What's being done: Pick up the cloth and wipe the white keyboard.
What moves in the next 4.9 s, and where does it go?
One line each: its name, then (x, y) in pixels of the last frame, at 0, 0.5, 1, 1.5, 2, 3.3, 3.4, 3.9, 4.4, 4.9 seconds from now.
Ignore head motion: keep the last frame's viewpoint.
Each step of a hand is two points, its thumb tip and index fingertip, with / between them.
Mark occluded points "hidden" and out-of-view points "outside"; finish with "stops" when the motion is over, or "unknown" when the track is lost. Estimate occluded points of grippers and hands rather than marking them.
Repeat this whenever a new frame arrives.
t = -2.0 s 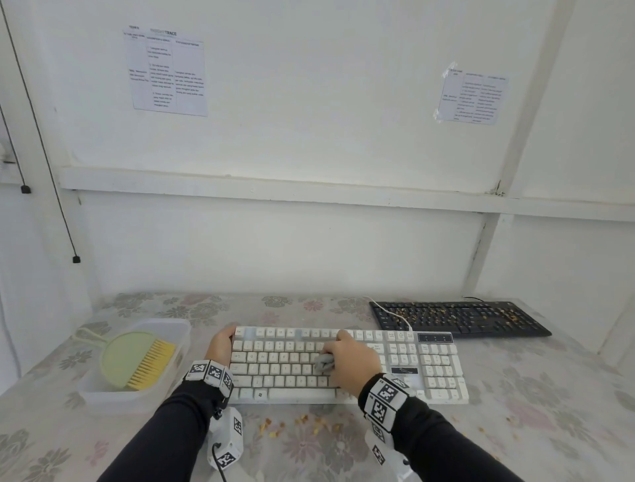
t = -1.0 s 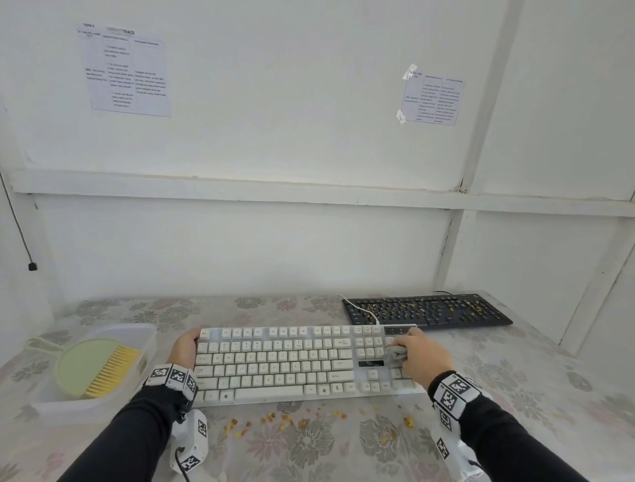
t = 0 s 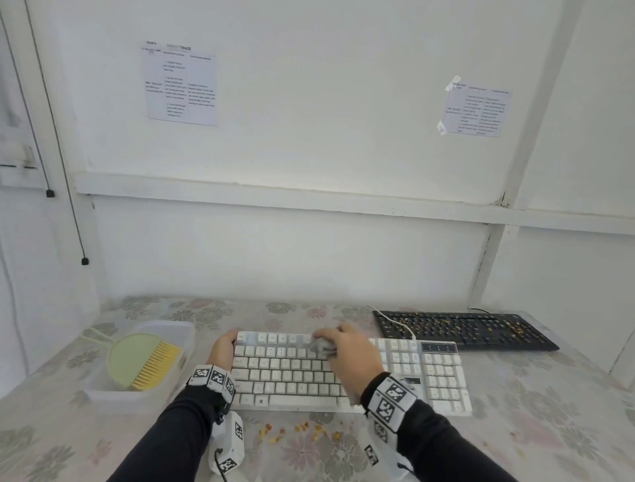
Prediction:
grey cloth: (322, 348) (240, 379) (261, 384) (314, 386) (356, 383) (468, 374) (441, 362) (253, 385) (254, 395) (318, 398)
right hand: (328, 345)/(311, 333) (248, 370)/(240, 366) (270, 377)/(260, 371) (317, 379)/(309, 372) (362, 378)/(354, 376) (477, 373)/(468, 377) (445, 364)/(437, 360) (260, 382)/(246, 373) (269, 384)/(257, 388) (326, 391)/(313, 392)

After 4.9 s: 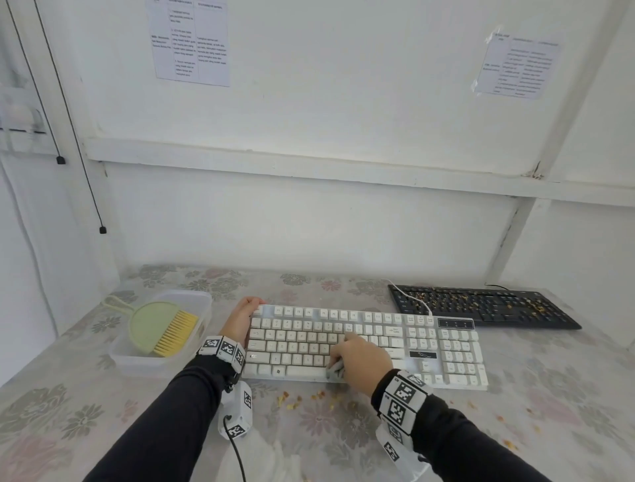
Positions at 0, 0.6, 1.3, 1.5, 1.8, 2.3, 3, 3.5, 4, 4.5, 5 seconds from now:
grey cloth: (335, 370) (385, 369) (479, 372) (483, 358) (359, 369) (255, 387) (306, 388) (391, 387) (460, 386) (462, 369) (467, 370)
right hand: (343, 363)/(330, 364) (394, 361)/(381, 370) (489, 368)/(478, 376) (489, 357)/(482, 366) (353, 369)/(347, 369) (256, 376)/(254, 369) (319, 378)/(315, 375) (401, 380)/(402, 393) (466, 380)/(469, 393) (456, 372)/(461, 370) (464, 383)/(472, 373)

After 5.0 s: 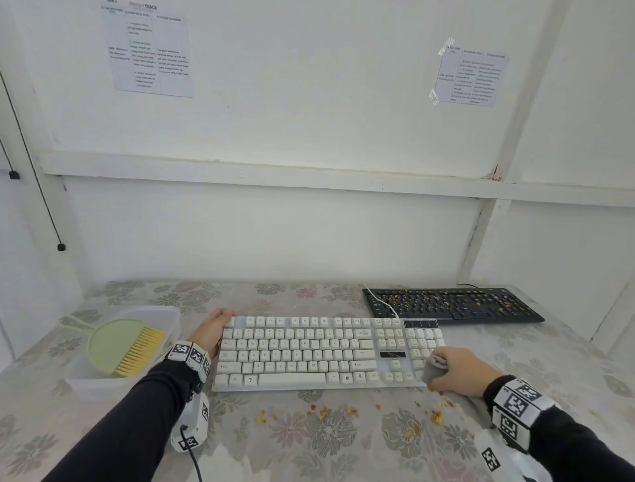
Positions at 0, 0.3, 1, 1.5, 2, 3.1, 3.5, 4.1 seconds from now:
grey cloth: (435, 369) (423, 363) (374, 384) (349, 379) (402, 374) (447, 346) (436, 352) (445, 348)
right hand: (432, 381)/(440, 372) (421, 380)/(420, 362) (369, 379)/(377, 378) (341, 379)/(349, 377) (396, 374)/(403, 372) (440, 326)/(442, 316) (423, 335)/(428, 328) (444, 362)/(438, 344)

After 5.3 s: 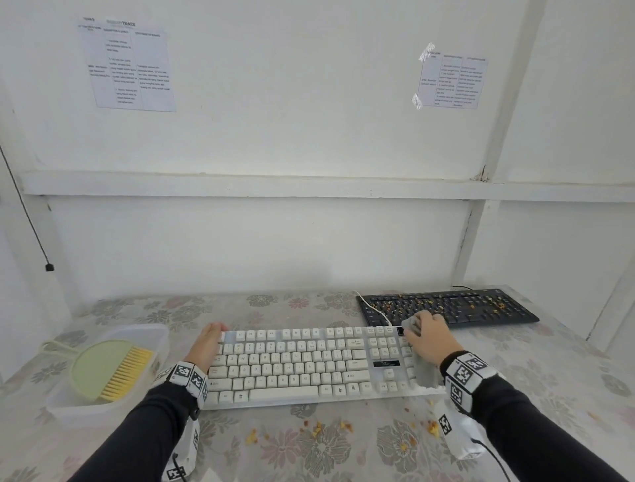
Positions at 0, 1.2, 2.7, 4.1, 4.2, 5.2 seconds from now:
grey cloth: (420, 350) (437, 354) (438, 383) (448, 355) (435, 352) (385, 350)
right hand: (406, 328)/(413, 323) (431, 334)/(435, 337) (442, 382)/(447, 394) (445, 352)/(453, 362) (423, 358)/(439, 356) (376, 322)/(375, 317)

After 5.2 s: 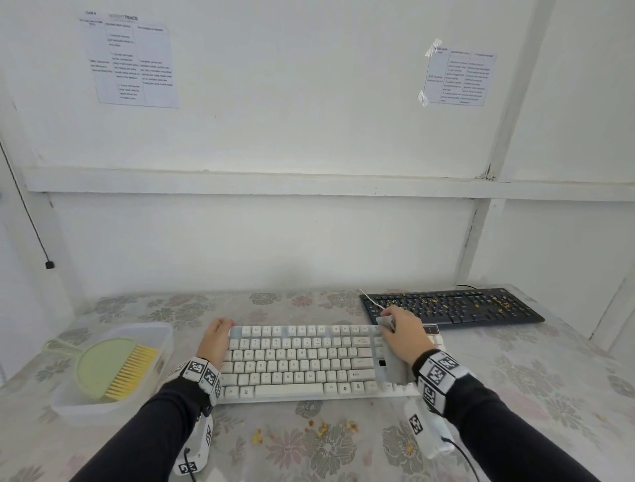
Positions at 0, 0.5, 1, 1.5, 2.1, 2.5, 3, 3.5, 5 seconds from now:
grey cloth: (391, 350) (387, 364) (392, 385) (397, 386) (406, 377) (407, 357) (418, 376) (406, 374) (372, 346)
right hand: (382, 322)/(381, 317) (381, 351)/(385, 352) (382, 360)/(386, 364) (391, 374)/(389, 362) (400, 352)/(399, 346) (406, 337)/(404, 332) (412, 355)/(410, 355) (404, 361)/(393, 365) (367, 333)/(368, 309)

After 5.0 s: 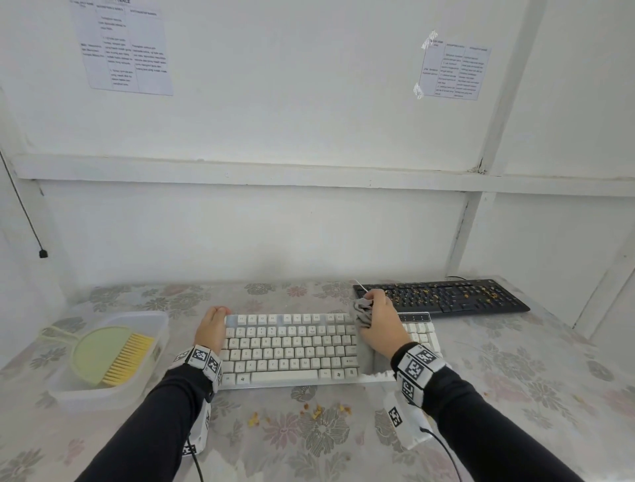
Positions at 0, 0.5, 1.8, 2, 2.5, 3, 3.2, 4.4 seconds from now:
grey cloth: (365, 333) (351, 359) (333, 382) (320, 348) (323, 394) (298, 364) (296, 393) (255, 353)
right hand: (361, 321)/(362, 298) (348, 337)/(349, 340) (326, 360)/(335, 362) (318, 325)/(318, 325) (317, 369)/(323, 369) (294, 336)/(296, 331) (283, 367)/(297, 373) (252, 332)/(253, 318)

